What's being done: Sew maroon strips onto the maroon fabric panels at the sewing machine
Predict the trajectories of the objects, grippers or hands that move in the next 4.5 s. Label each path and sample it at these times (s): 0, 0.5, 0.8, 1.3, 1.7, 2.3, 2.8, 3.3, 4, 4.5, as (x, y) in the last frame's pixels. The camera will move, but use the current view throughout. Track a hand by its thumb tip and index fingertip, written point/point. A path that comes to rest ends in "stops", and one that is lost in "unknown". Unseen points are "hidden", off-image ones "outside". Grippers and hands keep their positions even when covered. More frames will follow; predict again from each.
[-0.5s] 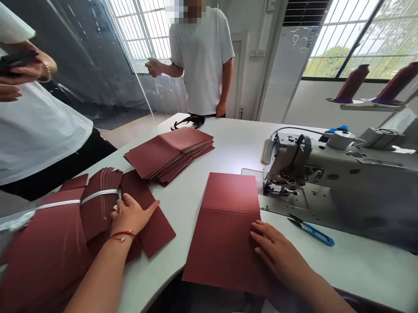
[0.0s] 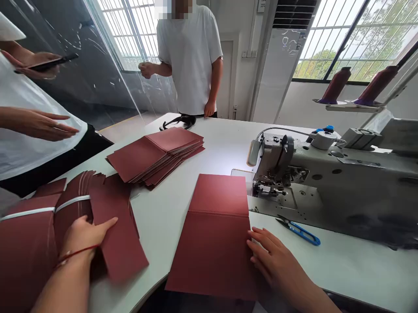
maroon fabric panel: (217, 219) (215, 216) (215, 216) (215, 216) (215, 216) (215, 216) (215, 216) (205, 222) (207, 224) (206, 227)
maroon fabric strip: (118, 228) (228, 256) (252, 252) (265, 276) (264, 275) (267, 279) (257, 267) (241, 239) (241, 231) (240, 227)
left hand: (119, 214)/(100, 216) (212, 283)/(221, 256) (253, 265)/(242, 222) (274, 264)/(291, 274) (279, 266)/(278, 266) (281, 272)/(280, 280) (264, 254)/(264, 261) (241, 177)/(240, 177) (241, 185)/(244, 182) (247, 192)/(252, 187)
right hand: (258, 251)/(247, 241) (244, 288)/(212, 244) (241, 266)/(235, 257) (253, 282)/(244, 263) (269, 278)/(265, 292) (269, 284)/(267, 299) (262, 277)/(275, 298) (239, 186)/(241, 188) (245, 203)/(247, 210) (248, 215)/(248, 220)

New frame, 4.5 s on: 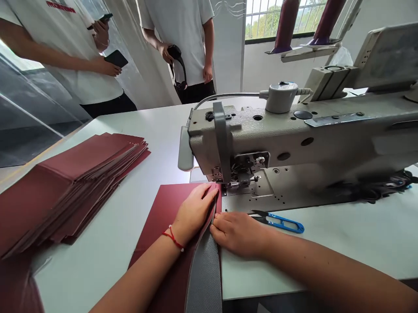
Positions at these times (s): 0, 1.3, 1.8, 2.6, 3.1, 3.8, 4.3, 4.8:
maroon fabric panel: (173, 259) (186, 270) (183, 267) (187, 261) (186, 257) (186, 254) (186, 255) (184, 252)
maroon fabric strip: (206, 256) (218, 263) (219, 264) (222, 261) (222, 255) (222, 255) (225, 271) (226, 273)
left hand: (212, 199)/(218, 189) (221, 201)/(225, 195) (219, 199)/(225, 194) (221, 199)/(225, 197) (221, 198)/(221, 199) (221, 194)/(221, 196) (220, 260)/(233, 248) (219, 265)/(234, 254)
right hand: (216, 233)/(219, 236) (231, 238)/(230, 246) (231, 240)/(231, 245) (233, 240)/(228, 244) (233, 239)/(226, 243) (232, 234)/(228, 239) (242, 300)/(228, 286) (243, 308)/(224, 293)

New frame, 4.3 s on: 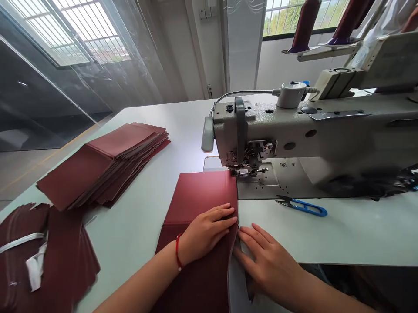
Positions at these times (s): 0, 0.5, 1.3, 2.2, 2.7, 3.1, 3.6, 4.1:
maroon fabric panel: (198, 226) (199, 223) (201, 222) (202, 223) (200, 226) (200, 223) (200, 220) (202, 200)
maroon fabric strip: (231, 237) (232, 238) (233, 234) (234, 233) (233, 232) (233, 228) (232, 221) (232, 206)
left hand: (227, 228)/(239, 221) (227, 231)/(239, 225) (222, 242)/(241, 227) (223, 243)/(242, 228) (219, 246)/(238, 230) (230, 235)/(235, 226) (232, 223)/(233, 210) (232, 202)/(231, 188)
right hand: (243, 259)/(232, 248) (244, 262)/(229, 251) (251, 270)/(238, 267) (250, 271)/(238, 272) (248, 244)/(233, 232) (248, 244)/(233, 235) (249, 232)/(233, 228) (251, 210)/(232, 205)

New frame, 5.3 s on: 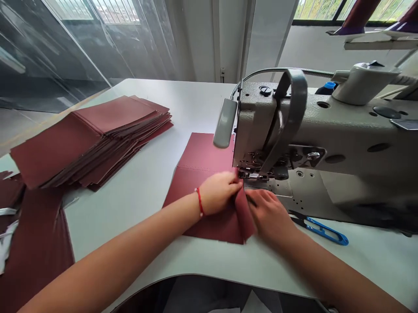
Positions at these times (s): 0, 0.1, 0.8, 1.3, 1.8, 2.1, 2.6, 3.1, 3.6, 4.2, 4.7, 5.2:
maroon fabric strip: (240, 184) (239, 182) (239, 185) (239, 185) (240, 185) (241, 185) (240, 184) (239, 184) (242, 185) (240, 184) (238, 181) (239, 175)
right hand: (250, 206)/(241, 199) (254, 223)/(241, 213) (263, 244)/(243, 234) (259, 252)/(242, 243) (256, 251)/(244, 251) (263, 250)/(246, 251) (251, 257)/(237, 245) (254, 256)/(241, 246) (256, 254)/(242, 248) (253, 258)/(241, 245) (250, 256)/(237, 248) (251, 237)/(239, 230)

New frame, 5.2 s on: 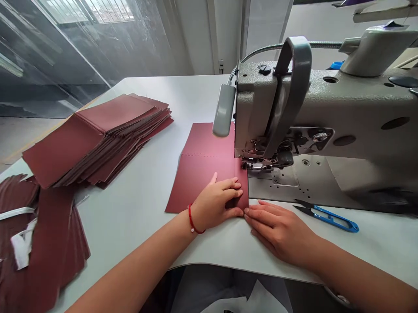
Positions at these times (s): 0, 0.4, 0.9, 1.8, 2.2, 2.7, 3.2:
maroon fabric panel: (210, 159) (210, 147) (207, 138) (206, 134) (206, 133) (210, 136) (140, 239)
maroon fabric strip: (241, 167) (240, 161) (234, 150) (233, 140) (236, 137) (232, 134) (195, 213)
blue thread snips: (330, 218) (330, 218) (330, 218) (330, 218) (330, 218) (323, 211) (315, 204)
left hand: (243, 214)/(243, 198) (243, 196)/(241, 180) (243, 177)/(239, 168) (241, 162)/(241, 152) (241, 164)/(240, 156) (241, 160)/(239, 145) (186, 278)/(175, 252)
right hand: (255, 227)/(243, 221) (252, 207)/(240, 201) (250, 190)/(241, 181) (250, 187)/(245, 174) (253, 186)/(247, 177) unknown

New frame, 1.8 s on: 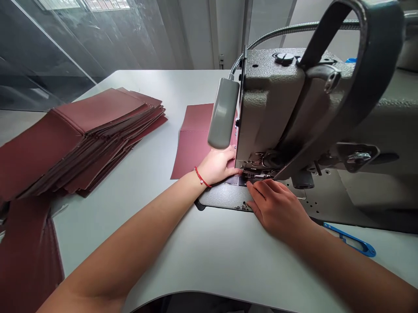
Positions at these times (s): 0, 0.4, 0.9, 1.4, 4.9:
maroon fabric panel: (204, 136) (203, 135) (208, 139) (124, 262) hidden
maroon fabric strip: (233, 143) (237, 141) (233, 137) (189, 228) hidden
blue thread snips: (350, 240) (350, 240) (339, 231) (328, 224) hidden
maroon fabric strip: (23, 252) (23, 252) (23, 252) (23, 252) (7, 272)
left hand: (242, 168)/(242, 157) (242, 171)/(241, 161) (242, 166)/(240, 148) (177, 309)/(165, 276) (39, 239)/outside

